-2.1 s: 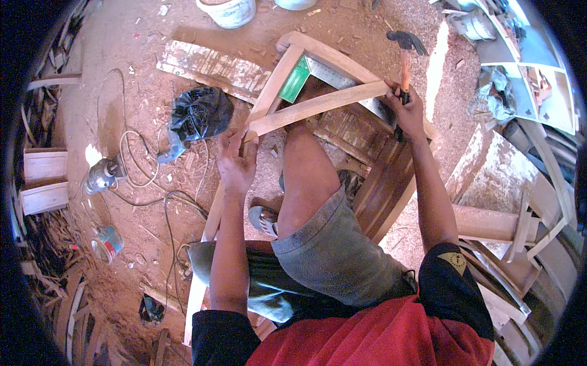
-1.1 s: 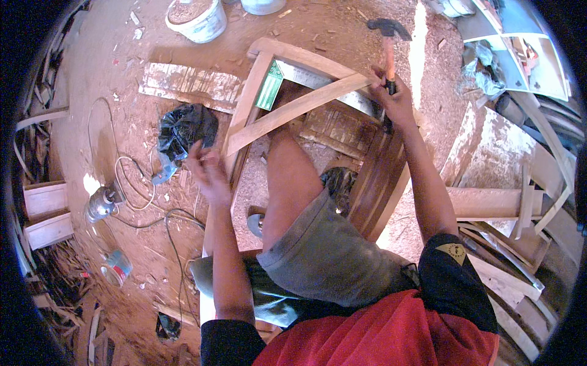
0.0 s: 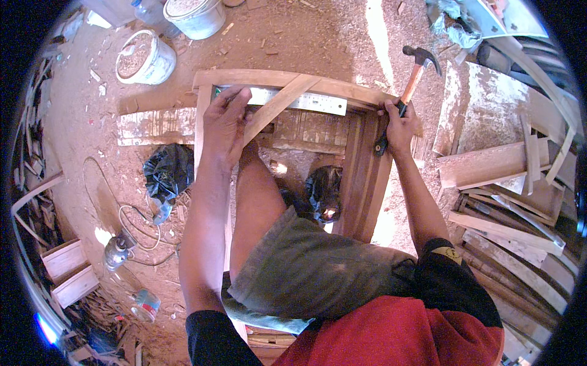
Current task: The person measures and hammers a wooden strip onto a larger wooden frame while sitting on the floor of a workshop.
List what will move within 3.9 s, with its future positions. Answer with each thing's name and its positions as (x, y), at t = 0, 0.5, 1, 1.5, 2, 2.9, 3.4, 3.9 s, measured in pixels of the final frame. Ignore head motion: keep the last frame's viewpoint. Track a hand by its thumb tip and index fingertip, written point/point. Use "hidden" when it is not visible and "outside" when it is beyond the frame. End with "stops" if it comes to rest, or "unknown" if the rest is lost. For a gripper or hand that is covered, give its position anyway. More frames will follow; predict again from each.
claw hammer with orange and black handle: (410, 90) (412, 89) (409, 87) (378, 105) (346, 112) (348, 103) (406, 101) (379, 116)
left hand: (245, 95)/(244, 90) (281, 76)/(279, 71) (286, 80)/(284, 74) (299, 85)/(298, 80) (300, 84)/(299, 79) (292, 84)/(293, 78) (271, 84)/(268, 80) (274, 80)/(271, 78)
right hand: (387, 102)/(391, 103) (388, 103)/(391, 105) (389, 102)/(390, 104) (375, 135)/(376, 130) (355, 149)/(360, 131) (356, 144)/(362, 125) (381, 142)/(389, 123) (355, 141)/(364, 131)

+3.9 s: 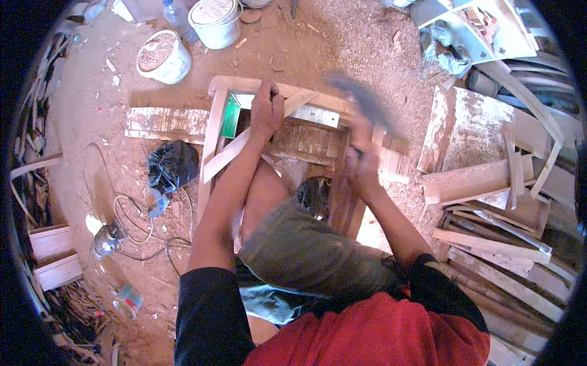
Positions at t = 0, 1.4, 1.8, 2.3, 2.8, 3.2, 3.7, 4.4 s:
claw hammer with orange and black handle: (361, 126) (327, 144) (328, 145) (325, 150) (318, 151) (287, 148) (240, 160) (237, 160)
left hand: (276, 93)/(273, 91) (205, 181)/(199, 173) (211, 178)/(204, 173) (195, 178)/(188, 170) (201, 172)/(196, 167) (203, 170)/(201, 166) (206, 169)/(193, 162) (207, 169)/(189, 161)
right hand: (340, 147)/(348, 139) (336, 174)/(338, 170) (337, 175)/(340, 172) (337, 179)/(340, 173) (326, 179)/(330, 172) (304, 178)/(308, 168) (268, 177)/(269, 163) (269, 172)/(269, 156)

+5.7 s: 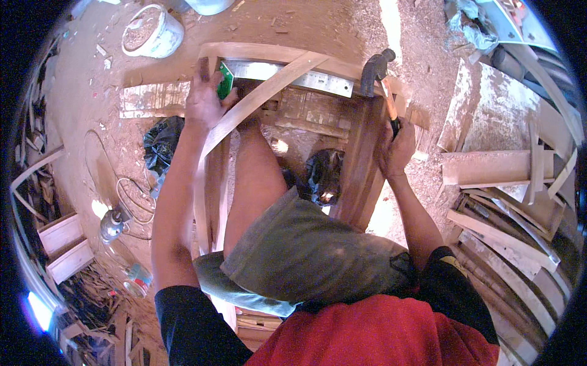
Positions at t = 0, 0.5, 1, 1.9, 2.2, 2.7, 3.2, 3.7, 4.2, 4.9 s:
claw hammer with orange and black handle: (388, 99) (388, 99) (389, 95) (255, 129) (316, 101) (236, 139) (267, 125) (236, 117) (355, 59) (395, 71)
left hand: (231, 90)/(219, 66) (231, 85)/(214, 65) (224, 78)/(184, 63) (206, 162)/(201, 156) (207, 160)/(202, 154) (205, 162)/(201, 155) (207, 160)/(193, 156) (206, 159)/(189, 164) (201, 148)/(184, 141) (234, 87)/(223, 83)
right hand: (386, 122)/(397, 118) (385, 122)/(396, 119) (390, 120)/(399, 116) (277, 149)/(271, 131) (281, 144)/(278, 127) (266, 142)/(269, 129) (272, 145)/(272, 130) (268, 139)/(273, 124) (362, 88)/(372, 80) (392, 95)/(405, 94)

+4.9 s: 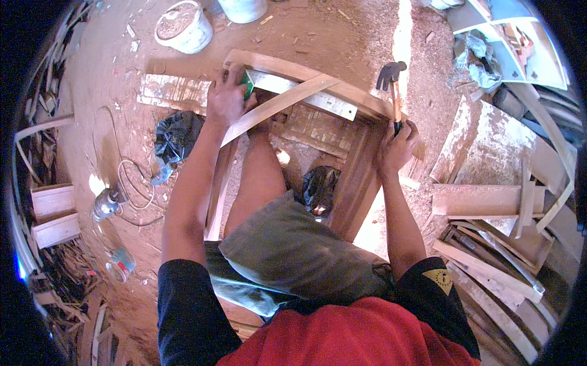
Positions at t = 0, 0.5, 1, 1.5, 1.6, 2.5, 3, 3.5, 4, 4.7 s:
claw hammer with orange and black handle: (395, 101) (396, 102) (402, 99) (417, 103) (417, 102) (416, 103) (416, 102) (417, 106) (414, 107) (413, 104)
steel try square with green handle: (264, 82) (264, 82) (264, 82) (264, 82) (264, 82) (285, 132) (324, 152) (344, 135) (357, 119) (358, 118)
left hand: (251, 95)/(242, 89) (250, 93)/(242, 86) (250, 91)/(241, 79) (248, 130)/(247, 130) (239, 148)/(244, 146) (264, 156)/(267, 143) (321, 152)/(315, 158) (355, 164)/(349, 151) (367, 147)/(363, 134) (367, 146)/(364, 132)
right hand: (390, 122)/(402, 122) (389, 123)/(401, 124) (394, 121)/(405, 125) (398, 119)/(409, 129) stops

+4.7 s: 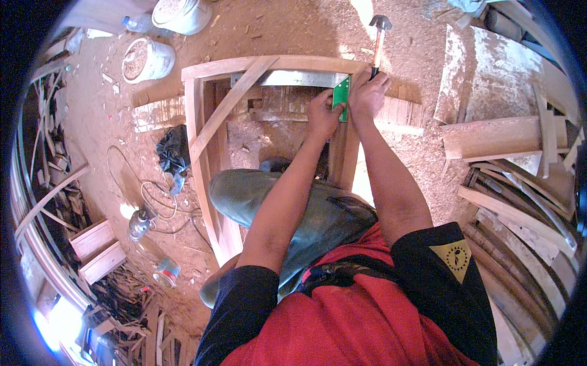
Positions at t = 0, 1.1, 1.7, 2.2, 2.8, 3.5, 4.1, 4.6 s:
claw hammer with orange and black handle: (378, 48) (383, 48) (384, 48) (400, 58) (403, 70) (283, 253) (266, 236) (169, 204)
steel try square with green handle: (321, 81) (319, 81) (319, 80) (307, 92) (208, 260) hidden hidden hidden
left hand: (343, 106)/(336, 93) (347, 104)/(339, 92) (348, 102)/(339, 91) (343, 115)/(336, 107) (254, 275)/(265, 262) (234, 336)/(233, 326) (235, 327)/(226, 318) (286, 341)/(283, 337)
right hand: (366, 68)/(377, 77) (368, 67)/(383, 75) (372, 68)/(383, 77) (378, 76)/(394, 78) (387, 100)/(401, 104) (306, 287)/(338, 260) (302, 253)/(316, 219) (184, 208)/(193, 177)

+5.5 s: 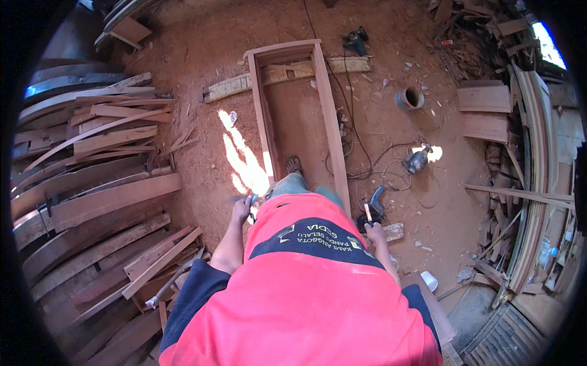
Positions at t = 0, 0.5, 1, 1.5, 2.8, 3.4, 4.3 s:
claw hammer with orange and black handle: (368, 212) (361, 158) (345, 71) (318, 47) (326, 41) (333, 35) (329, 45)
steel try square with green handle: (254, 199) (232, 130) (249, 146) (246, 114) (240, 116) (243, 108) (246, 97)
left hand: (256, 192)/(255, 199) (235, 130)/(239, 143) (249, 141)/(257, 152) (255, 114)/(255, 119) (245, 122)/(246, 127) (260, 135)/(259, 140) (254, 94)/(248, 97)
right hand: (371, 223)/(376, 227) (365, 168)/(373, 171) (353, 76)/(360, 76) (327, 53)/(329, 49) (326, 47)/(333, 46) (326, 42)/(332, 40) (321, 55)/(333, 53)

